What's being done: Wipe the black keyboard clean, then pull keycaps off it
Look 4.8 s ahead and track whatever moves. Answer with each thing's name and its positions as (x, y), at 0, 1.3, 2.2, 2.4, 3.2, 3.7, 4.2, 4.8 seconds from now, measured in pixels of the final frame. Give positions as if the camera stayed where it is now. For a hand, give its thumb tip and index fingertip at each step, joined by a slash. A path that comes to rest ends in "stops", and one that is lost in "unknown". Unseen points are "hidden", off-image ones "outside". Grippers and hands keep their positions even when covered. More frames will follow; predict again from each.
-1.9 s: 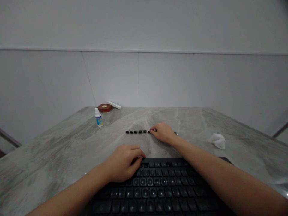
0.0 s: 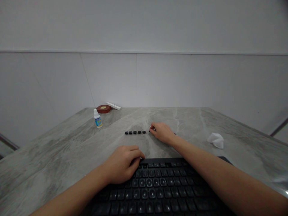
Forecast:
black keycap puller with wire loops: (158, 130) (162, 125) (159, 129) (158, 129) (158, 130) (157, 130) (155, 133) (162, 136)
black keycap: (150, 131) (156, 133) (153, 131) (151, 132) (150, 132) (149, 132) hidden hidden
right hand: (150, 130)/(151, 130) (157, 127)/(156, 127) (154, 131)/(152, 131) (152, 131)/(150, 131) (151, 132)/(148, 132) (150, 131)/(147, 130) (150, 132)/(143, 132) (152, 138)/(154, 141)

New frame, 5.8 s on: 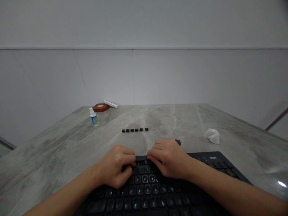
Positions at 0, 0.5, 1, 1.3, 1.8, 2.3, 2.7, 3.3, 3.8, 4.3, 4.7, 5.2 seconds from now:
left hand: (129, 167)/(134, 173) (131, 163)/(133, 167) (131, 161)/(132, 166) (131, 161)/(133, 166) (132, 161)/(134, 166) (132, 162)/(136, 166) (133, 162)/(137, 166) (134, 165)/(148, 165) (134, 166)/(150, 167) (133, 166)/(151, 166) (132, 165)/(146, 166) (132, 164)/(146, 167)
right hand: (150, 155)/(154, 160) (150, 155)/(151, 158) (150, 158)/(149, 159) (148, 161)/(145, 161) (149, 162)/(145, 162) (149, 163)/(148, 165) (149, 162)/(145, 163) (152, 165)/(144, 166) (152, 165)/(145, 166) (152, 164)/(143, 164) (150, 165)/(140, 162) (150, 165)/(141, 162)

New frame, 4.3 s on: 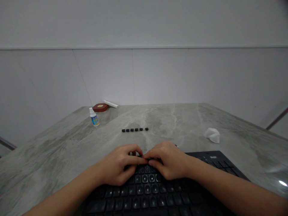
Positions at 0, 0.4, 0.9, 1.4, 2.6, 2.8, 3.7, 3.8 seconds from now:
right hand: (152, 164)/(143, 164) (151, 164)/(141, 162) (150, 164)/(141, 162) (150, 164)/(146, 165) (149, 163)/(148, 167) stops

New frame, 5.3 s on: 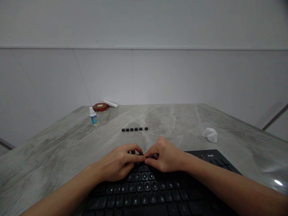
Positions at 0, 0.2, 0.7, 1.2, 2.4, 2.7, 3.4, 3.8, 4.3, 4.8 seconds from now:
black keycap puller with wire loops: (158, 156) (159, 155) (160, 152) (161, 153) (160, 159) (161, 163) (157, 124) (157, 126) stops
black keycap: hidden hidden (148, 160) (148, 160) (149, 159) (151, 162) (151, 125) (151, 130) stops
left hand: (132, 161)/(150, 162) (133, 162)/(153, 161) (134, 161)/(153, 159) (134, 162)/(153, 159) (132, 158)/(144, 157) (132, 161)/(147, 165) (132, 158)/(150, 154) (132, 158)/(150, 153) (132, 159)/(149, 156) (132, 159)/(149, 157)
right hand: (148, 161)/(142, 161) (150, 160)/(144, 160) (151, 159)/(144, 152) (155, 155)/(142, 154) (151, 161)/(150, 161) (155, 168)/(153, 168) (151, 125)/(152, 128) (152, 129)/(153, 130) (155, 130)/(154, 130) (153, 130)/(151, 130)

